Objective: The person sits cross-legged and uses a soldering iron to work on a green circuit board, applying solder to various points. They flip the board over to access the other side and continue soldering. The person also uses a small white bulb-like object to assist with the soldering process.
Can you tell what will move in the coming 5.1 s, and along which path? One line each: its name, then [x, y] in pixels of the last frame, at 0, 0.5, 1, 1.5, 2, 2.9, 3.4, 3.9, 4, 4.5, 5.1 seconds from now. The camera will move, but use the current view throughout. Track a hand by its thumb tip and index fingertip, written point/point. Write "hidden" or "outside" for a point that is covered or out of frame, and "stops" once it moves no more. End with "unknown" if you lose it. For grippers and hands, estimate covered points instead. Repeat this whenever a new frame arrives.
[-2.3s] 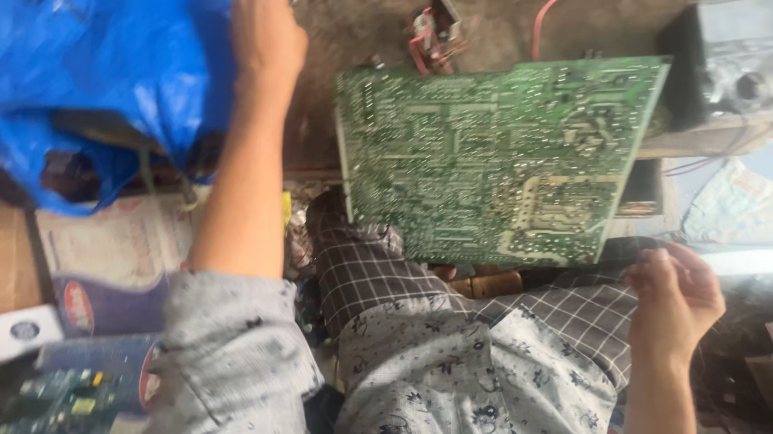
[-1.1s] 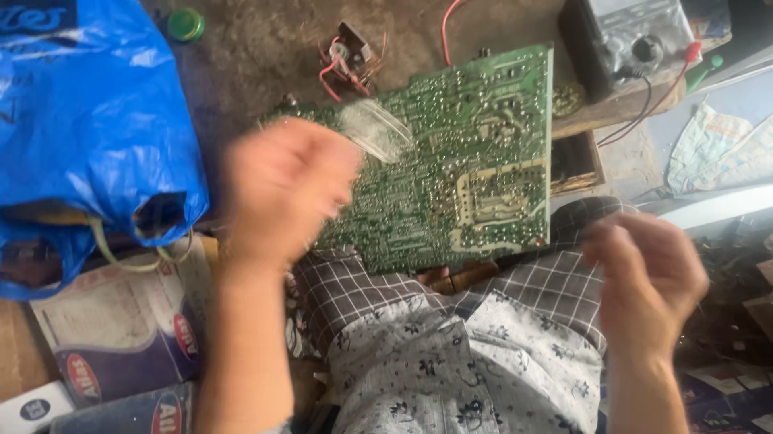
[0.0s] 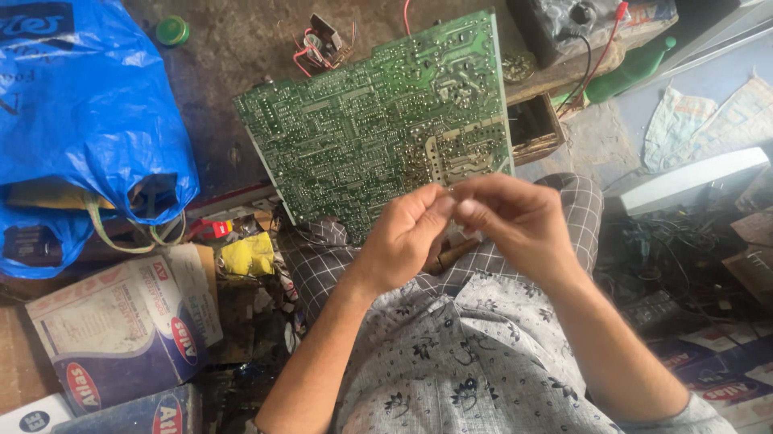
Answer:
yellow-handled soldering iron: hidden hidden hidden hidden hidden [580, 226] [553, 133] [527, 135] [525, 136] [520, 132] [523, 138]
coil of solder wire: [452, 200] [485, 219] [495, 240] hidden hidden [400, 157] [411, 115] [416, 109] stops
left hand: [449, 202]/[454, 225] [518, 229]/[487, 231] [501, 232]/[498, 238] [346, 285]/[355, 275] [328, 265]/[328, 261] [422, 142]/[415, 141] [428, 102]/[418, 97] [429, 99]/[421, 96] stops
right hand: [469, 205]/[464, 183] [498, 197]/[496, 203] [547, 204]/[549, 208] [464, 200]/[459, 192] [429, 175]/[426, 172] [587, 227]/[561, 230] [559, 157]/[574, 130] [541, 155]/[548, 130] [540, 156]/[547, 132] [536, 152]/[542, 129] [537, 156]/[543, 136]

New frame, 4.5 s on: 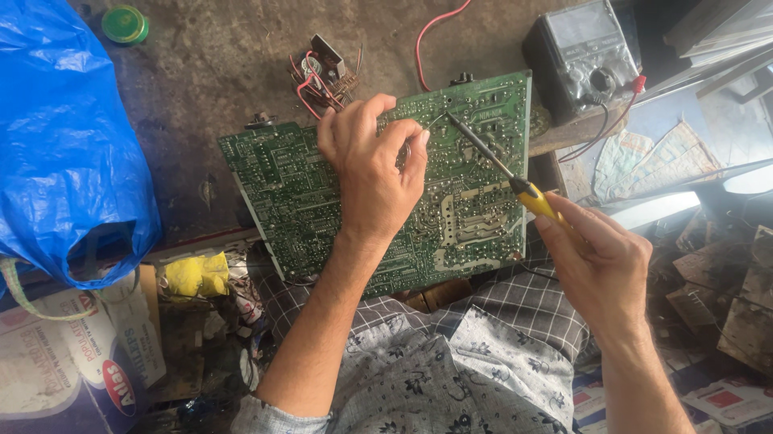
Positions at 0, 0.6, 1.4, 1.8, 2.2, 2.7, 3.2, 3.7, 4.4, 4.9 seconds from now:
yellow-handled soldering iron: [527, 193] [524, 195] [521, 197] [526, 194] [522, 193] [539, 170] [541, 165] [548, 165] [540, 176] [533, 189]
coil of solder wire: [407, 148] [406, 147] [402, 139] [378, 143] [392, 142] [400, 138] [399, 137] [390, 140] [397, 142] [397, 145]
left hand: [426, 137]/[417, 135] [427, 134]/[417, 133] [416, 124]/[409, 119] [392, 128]/[385, 117] [404, 131]/[396, 123] [421, 127]/[412, 123] [421, 127]/[414, 125] [409, 128]/[400, 122] [417, 134]/[409, 132] [418, 138]/[411, 133]
right hand: [544, 220]/[552, 193] [539, 219]/[547, 196] [534, 221]/[543, 195] [542, 219]/[551, 194] [536, 216]/[545, 192] [558, 191]/[562, 166] [561, 186]/[564, 160] [568, 183]/[575, 161] [556, 197]/[565, 171] [553, 212]/[562, 189]

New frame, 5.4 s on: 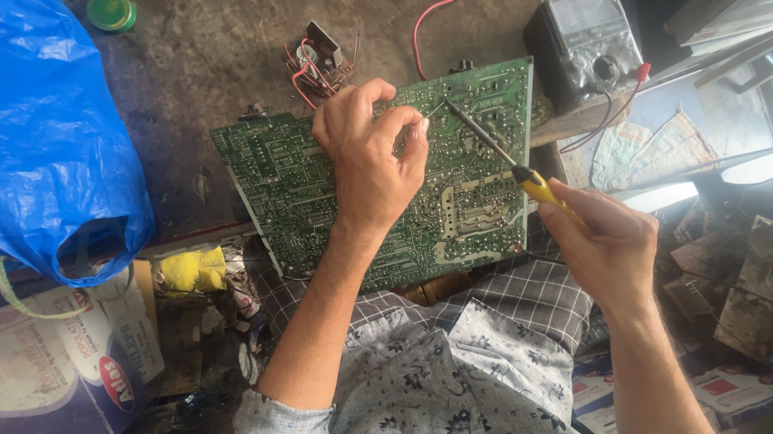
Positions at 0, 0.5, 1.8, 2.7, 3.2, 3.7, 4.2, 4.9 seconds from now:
yellow-handled soldering iron: [531, 182] [533, 180] [531, 182] [526, 186] [524, 185] [545, 160] [550, 143] [533, 199]
coil of solder wire: [405, 136] [395, 137] [218, 110] [192, 111] stops
left hand: [425, 127]/[418, 123] [414, 124]/[406, 121] [233, 70]/[183, 42] [447, 76]/[432, 46] [444, 76]/[431, 43] [443, 68]/[431, 36] [438, 68]/[428, 36] [427, 70]/[419, 41]
right hand: [548, 207]/[556, 181] [550, 204]/[560, 179] [546, 206]/[555, 180] [541, 210]/[550, 184] [538, 210]/[548, 184] [569, 179]/[564, 156] [576, 163]/[576, 140] [545, 222]/[558, 198]

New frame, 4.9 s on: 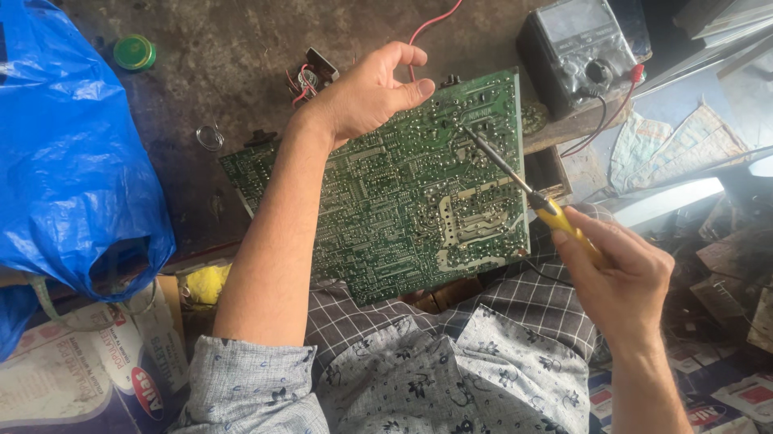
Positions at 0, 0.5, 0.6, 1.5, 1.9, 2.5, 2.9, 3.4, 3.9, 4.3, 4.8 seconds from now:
yellow-handled soldering iron: [548, 210] [523, 213] [519, 210] [500, 219] [471, 228] [584, 191] [576, 168] [623, 190] [617, 179] [622, 186] [505, 216]
left hand: [433, 87]/[425, 58] [433, 88]/[421, 59] [436, 86]/[423, 56] [432, 89]/[423, 58] [415, 94]/[408, 62] [403, 95]/[403, 69] [406, 96]/[407, 67] [408, 96]/[410, 69] [407, 96]/[407, 69] [407, 97]/[408, 71] [426, 88]/[420, 61]
right hand: [563, 233]/[575, 208] [539, 239]/[546, 213] [534, 235]/[542, 209] [512, 243]/[520, 218] [478, 255]/[482, 229] [587, 213]/[606, 200] [589, 182]/[595, 166] [637, 210]/[650, 194] [621, 190]/[639, 182] [637, 211]/[652, 201] [518, 238]/[527, 215]

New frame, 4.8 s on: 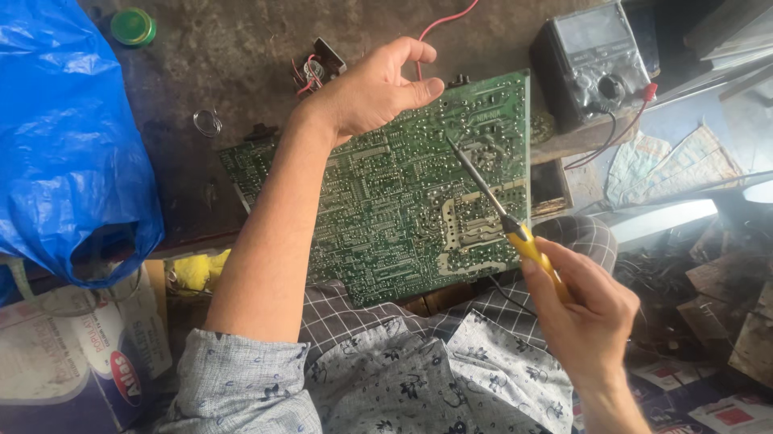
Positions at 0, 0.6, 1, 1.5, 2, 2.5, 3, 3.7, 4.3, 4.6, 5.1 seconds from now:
yellow-handled soldering iron: [519, 237] [512, 224] [513, 228] [516, 233] [510, 232] [509, 234] [503, 254] [552, 270] [583, 255] [580, 248] [575, 245]
left hand: [442, 87]/[436, 55] [444, 88]/[432, 56] [445, 87]/[431, 54] [445, 87]/[433, 58] [444, 89]/[433, 61] [443, 89]/[433, 60] [440, 88]/[431, 62] [431, 90]/[424, 70] [419, 84]/[419, 68] [419, 80]/[420, 66] [420, 77]/[415, 57]
right hand: [533, 264]/[545, 239] [522, 249]/[537, 225] [527, 255]/[536, 230] [531, 261]/[540, 236] [523, 259]/[531, 236] [523, 261]/[530, 238] [518, 281]/[528, 256] [560, 293]/[574, 272] [586, 275]/[599, 259] [583, 269]/[596, 255] [577, 268]/[590, 254]

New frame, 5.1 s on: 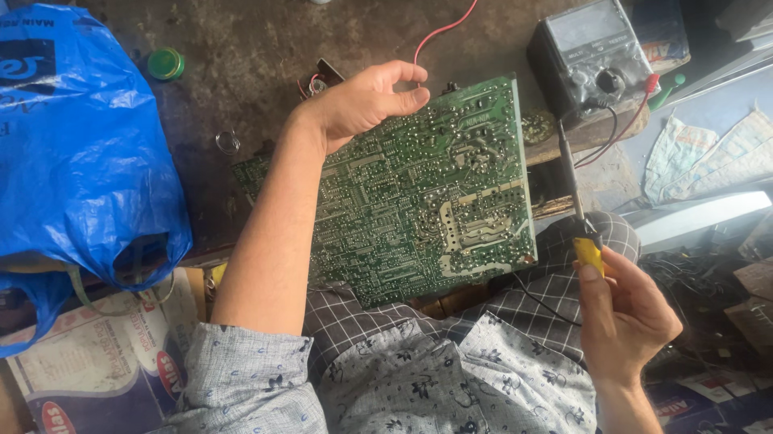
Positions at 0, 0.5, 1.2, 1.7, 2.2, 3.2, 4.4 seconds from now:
yellow-handled soldering iron: [587, 246] [541, 228] [525, 214] [528, 216] [531, 220] [533, 219] [561, 235]
left hand: [427, 96]/[424, 76] [430, 95]/[423, 70] [443, 94]/[434, 62] [445, 95]/[435, 61] [446, 96]/[437, 61] [446, 96]/[439, 64] [442, 98]/[437, 68]
right hand: [590, 268]/[603, 254] [558, 255]/[570, 228] [538, 241]/[551, 215] [543, 241]/[553, 216] [544, 244]/[554, 219] [548, 247]/[558, 222] [574, 261]/[585, 239]

